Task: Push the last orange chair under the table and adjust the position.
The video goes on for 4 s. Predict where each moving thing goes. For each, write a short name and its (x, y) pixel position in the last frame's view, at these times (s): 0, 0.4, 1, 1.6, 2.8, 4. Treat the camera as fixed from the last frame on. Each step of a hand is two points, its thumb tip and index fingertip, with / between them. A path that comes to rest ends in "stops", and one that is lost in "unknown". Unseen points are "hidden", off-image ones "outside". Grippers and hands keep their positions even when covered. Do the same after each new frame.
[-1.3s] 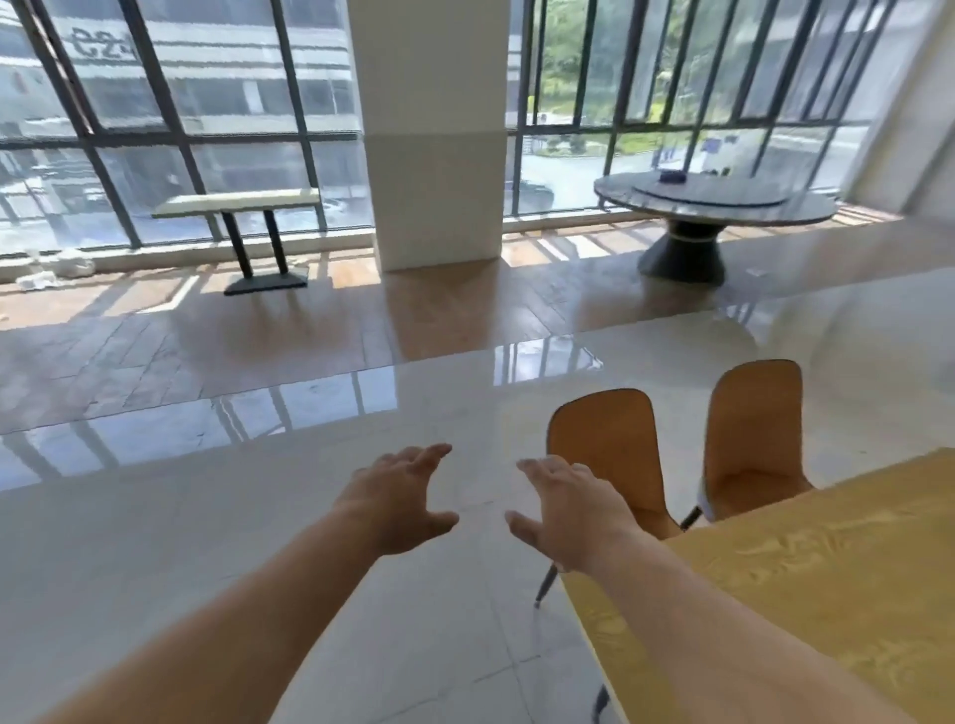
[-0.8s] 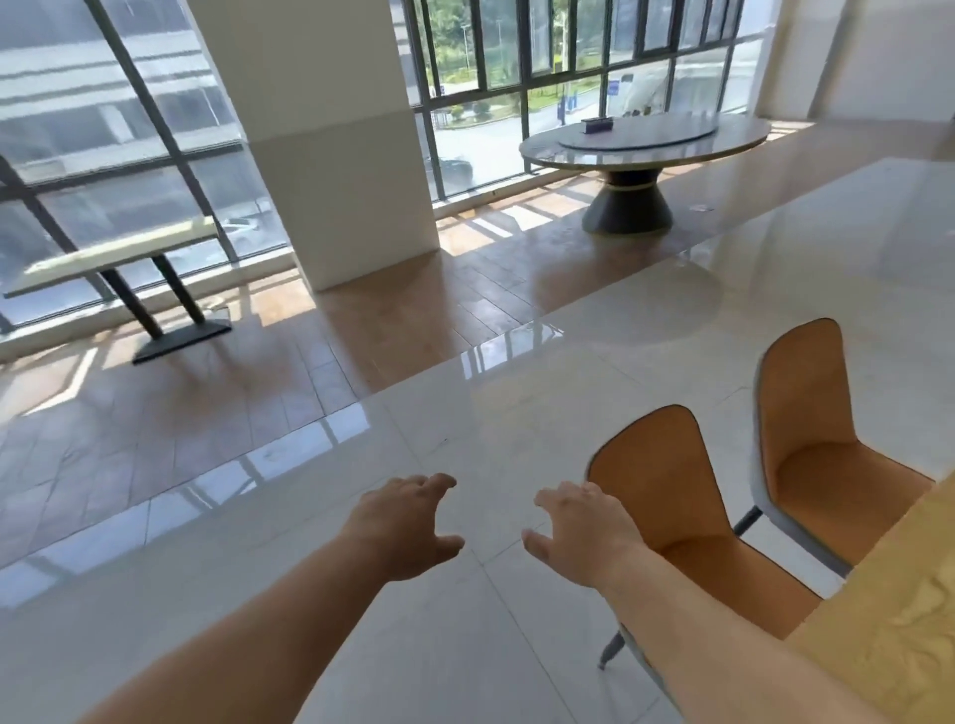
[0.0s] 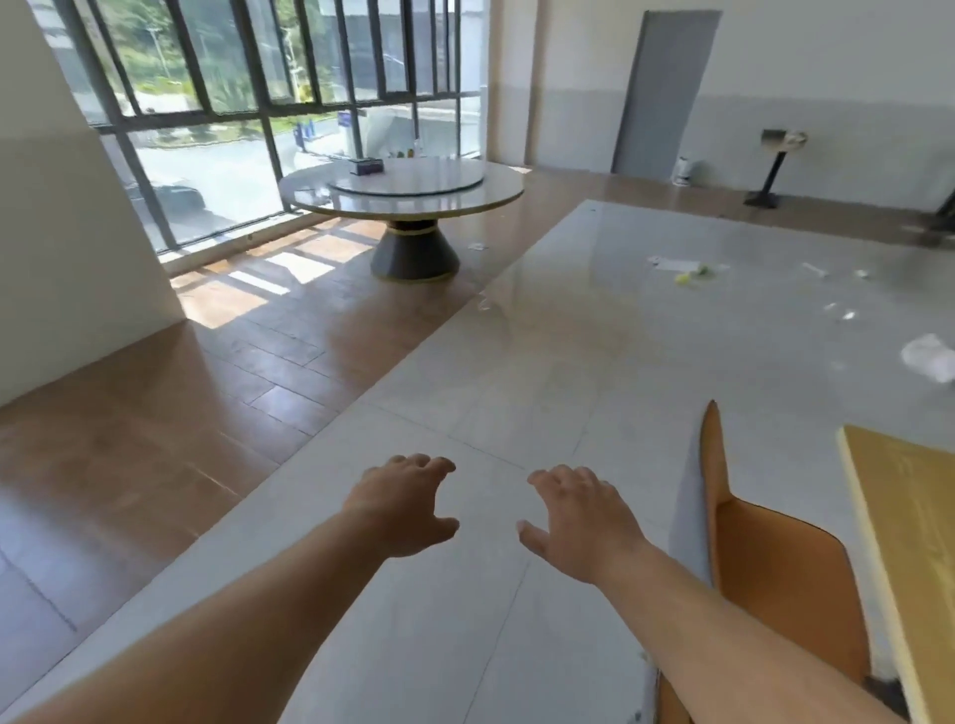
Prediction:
orange chair: (754, 560) (754, 560) (754, 560) (754, 560) (734, 519) (732, 519)
orange chair: (673, 706) (673, 706) (673, 706) (673, 706) (701, 677) (720, 676)
left hand: (461, 519)/(453, 459) (599, 424)/(609, 389) (752, 416)/(792, 402) (679, 481)/(729, 497) (698, 484)/(698, 490) (696, 498)/(706, 497)
right hand: (515, 518)/(533, 477) (625, 427)/(649, 412) (777, 424)/(830, 434) (682, 494)/(719, 532) (660, 535)/(657, 531) (682, 515)/(684, 531)

